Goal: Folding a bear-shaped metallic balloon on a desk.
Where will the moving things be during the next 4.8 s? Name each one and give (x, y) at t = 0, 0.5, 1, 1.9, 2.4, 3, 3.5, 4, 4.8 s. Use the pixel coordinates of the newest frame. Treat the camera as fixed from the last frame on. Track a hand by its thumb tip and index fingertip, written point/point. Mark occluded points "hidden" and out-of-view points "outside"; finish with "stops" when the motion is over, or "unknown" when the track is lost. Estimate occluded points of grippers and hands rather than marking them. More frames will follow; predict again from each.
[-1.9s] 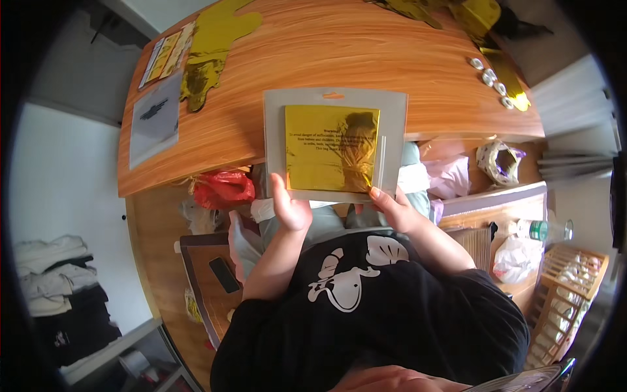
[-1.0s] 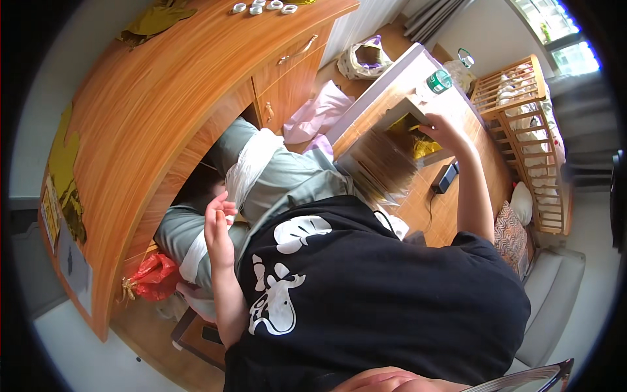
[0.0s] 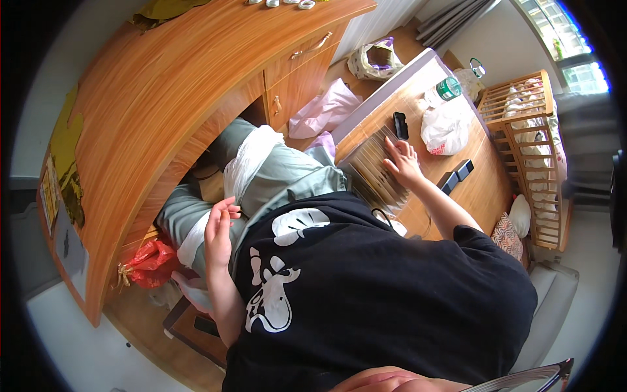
thin clear plastic strip: hidden hidden hidden (171, 242) (160, 247) hidden hidden hidden hidden
red plastic bag: (151, 264) (151, 264) (151, 264) (151, 264) (151, 264) (147, 270) (144, 271) (139, 272) (126, 270)
left hand: (223, 210)/(233, 199) (230, 211)/(239, 201) (252, 216)/(244, 205) (173, 258)/(167, 253) (160, 264)/(156, 268) (172, 265)/(169, 263) (185, 254)/(169, 258) (179, 252)/(160, 258) (182, 257)/(162, 268)
right hand: (383, 163)/(387, 139) (371, 168)/(369, 153) (227, 229)/(218, 239) (171, 231)/(170, 231) (162, 234)/(158, 233) (171, 252)/(172, 252) (166, 245)/(162, 242) (169, 253)/(167, 248) (171, 262)/(160, 261)

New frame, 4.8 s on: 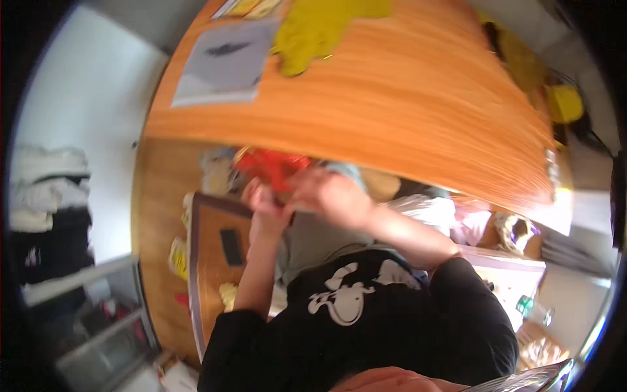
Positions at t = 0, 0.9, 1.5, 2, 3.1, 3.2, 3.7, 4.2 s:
gold foil letter A balloon: (519, 59) (517, 53) (512, 49) (504, 43) (511, 45) (525, 52) (526, 32) hidden
left hand: (297, 197)/(272, 182) (494, 75)/(487, 52) (489, 78)/(488, 61) (489, 77)/(489, 61) (479, 72)/(480, 56) (486, 76)/(487, 59) stops
right hand: (303, 204)/(294, 189) (517, 87)/(513, 82) (516, 34)/(517, 30) (494, 70)/(495, 68) (500, 49)/(503, 42) (502, 56)/(505, 44) unknown

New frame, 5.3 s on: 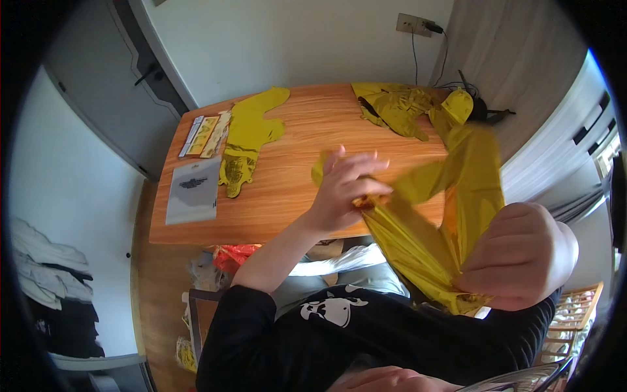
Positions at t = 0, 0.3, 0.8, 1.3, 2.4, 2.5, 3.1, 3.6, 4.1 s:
gold foil letter A balloon: (441, 220) (378, 231) (328, 183) (310, 168) (315, 160) stops
gold foil letter F balloon: (249, 132) (249, 132) (249, 132) (249, 132) (246, 135) (249, 134) (255, 135) (317, 72) (335, 82)
left hand: (373, 200)/(383, 173) (313, 237)/(315, 229) (287, 183)/(279, 178) (244, 192)/(225, 181) (243, 195)/(226, 184) (244, 194)/(227, 184) (246, 193)/(237, 190) (249, 190)/(240, 187) (244, 191)/(232, 187)
right hand: (471, 287)/(467, 276) (453, 187)/(460, 183) (336, 150)/(340, 135) (328, 171)/(330, 147) (237, 188)/(242, 185) (238, 186)/(241, 183) (262, 126)/(258, 131) (327, 67)/(333, 69) (343, 106)/(338, 102)

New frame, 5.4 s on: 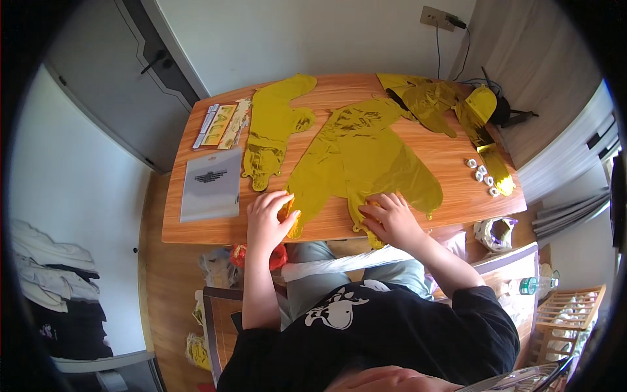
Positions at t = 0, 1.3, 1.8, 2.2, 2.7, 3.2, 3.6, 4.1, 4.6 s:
gold foil letter F balloon: (370, 167) (363, 192) stops
gold foil letter L balloon: hidden (493, 106) (385, 172) (340, 248) (387, 201) (362, 126) (370, 139) (360, 143) (360, 143)
left hand: (298, 212)/(291, 196) (295, 197)/(294, 186) (325, 162)/(368, 137) (316, 226)/(371, 216) (304, 238)/(372, 212) (353, 126)/(325, 99) (356, 161)/(344, 132) (363, 155)/(346, 127) (319, 183)/(310, 151)
right hand: (368, 222)/(365, 209) (518, 111)/(515, 105) (435, 249)/(448, 238) (426, 258)/(383, 259) (427, 173)/(422, 157) (407, 119)/(415, 110) (407, 169)/(402, 161) (404, 172)/(399, 164) (403, 174)/(398, 166)

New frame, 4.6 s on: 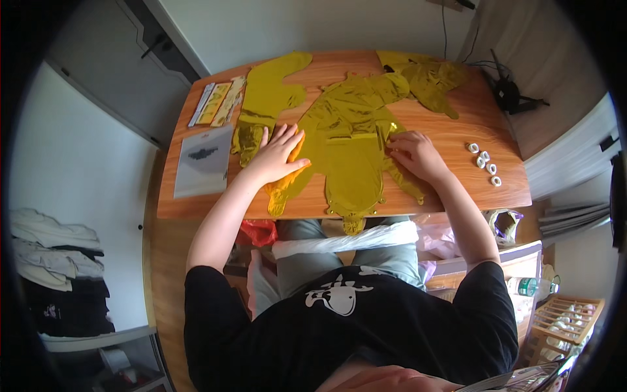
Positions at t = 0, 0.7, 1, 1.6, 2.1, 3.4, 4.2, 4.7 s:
left hand: (307, 161)/(300, 128) (309, 144)/(306, 118) (325, 140)/(321, 110) unknown

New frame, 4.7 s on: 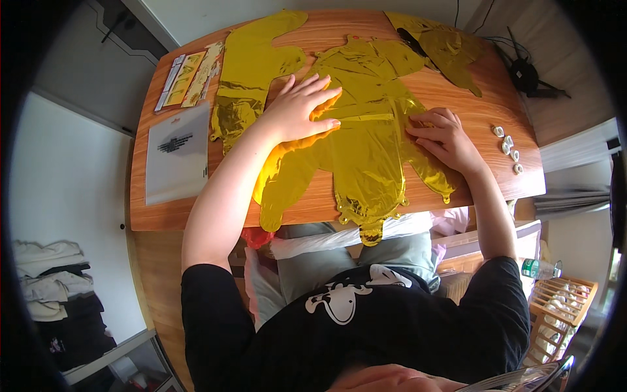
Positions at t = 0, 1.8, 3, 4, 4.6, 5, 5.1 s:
right hand: (424, 142)/(413, 129) (394, 53)/(415, 45) (400, 50)/(405, 51) (340, 42)/(348, 29) (370, 54)/(363, 43) (360, 61)/(357, 46) (358, 63)/(356, 45)

